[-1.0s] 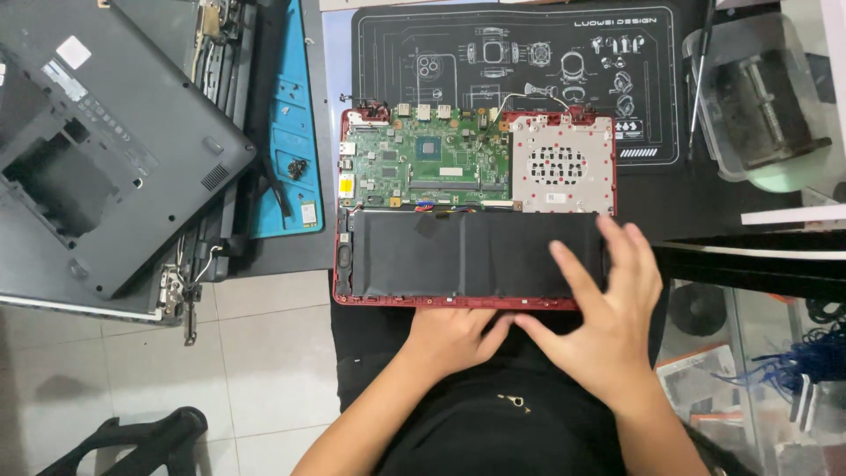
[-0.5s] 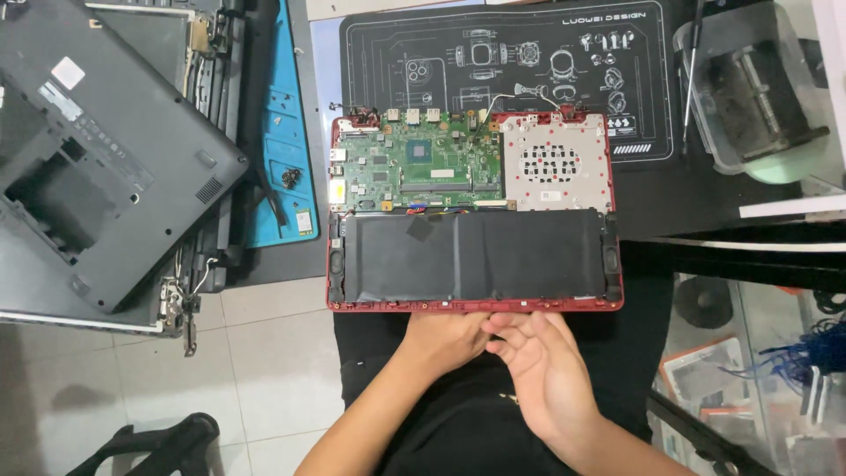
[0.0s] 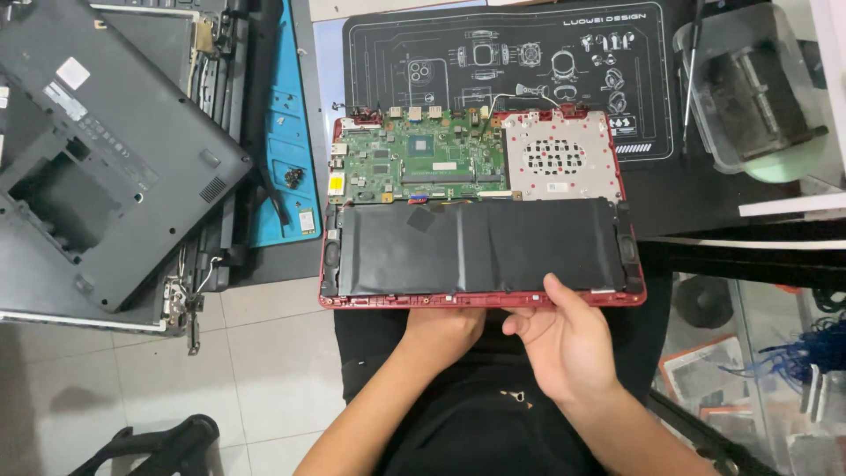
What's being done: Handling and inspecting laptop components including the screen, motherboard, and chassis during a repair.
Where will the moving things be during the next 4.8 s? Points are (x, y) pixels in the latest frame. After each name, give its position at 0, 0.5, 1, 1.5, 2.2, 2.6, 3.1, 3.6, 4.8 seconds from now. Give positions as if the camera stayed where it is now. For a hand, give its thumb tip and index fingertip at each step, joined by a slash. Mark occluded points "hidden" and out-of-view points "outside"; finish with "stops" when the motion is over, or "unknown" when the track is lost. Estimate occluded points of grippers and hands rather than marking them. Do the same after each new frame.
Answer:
red laptop with exposed motherboard and battery: (478, 206) (501, 143) (492, 156) (489, 194) (480, 196) (473, 192) (469, 193) (465, 191) (470, 184)
left hand: (473, 303)/(480, 292) (480, 296)/(499, 270) (479, 298)/(497, 273) (483, 304)/(499, 275) (441, 292)/(457, 274) (435, 287)/(450, 269) (501, 272)/(524, 243) (498, 268)/(521, 241) (497, 265)/(521, 238)
right hand: (558, 276)/(530, 270) (637, 183)/(588, 153) (681, 170)/(566, 158) (595, 243)/(542, 240) (576, 246)/(506, 293) (571, 310)/(546, 322) (601, 66)/(595, 72) (582, 107)/(583, 89) (594, 96)/(595, 76)

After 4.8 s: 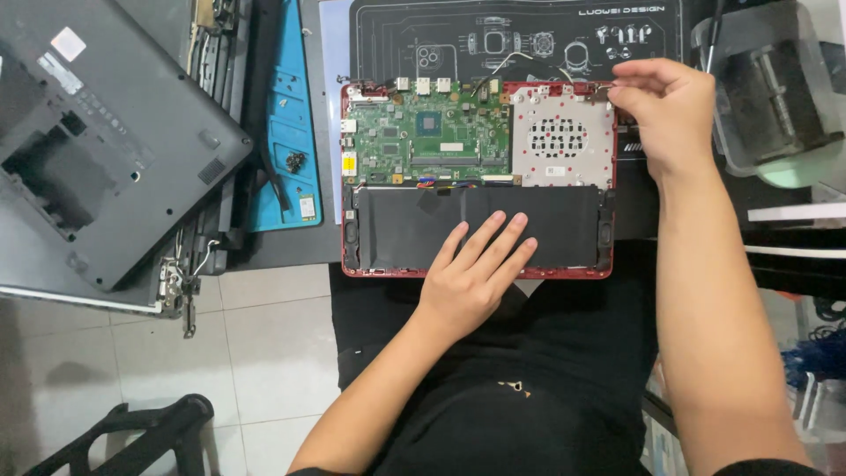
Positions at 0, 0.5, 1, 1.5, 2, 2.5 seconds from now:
left hand: (500, 264)/(526, 239) (418, 269)/(403, 235) (429, 282)/(396, 241) (430, 285)/(397, 244) (433, 283)/(401, 243) (432, 277)/(399, 243)
right hand: (610, 95)/(613, 75) (550, 31)/(548, 19) (368, 79)/(365, 75) (370, 102)/(364, 86) (368, 108)/(361, 89) (358, 108)/(356, 91)

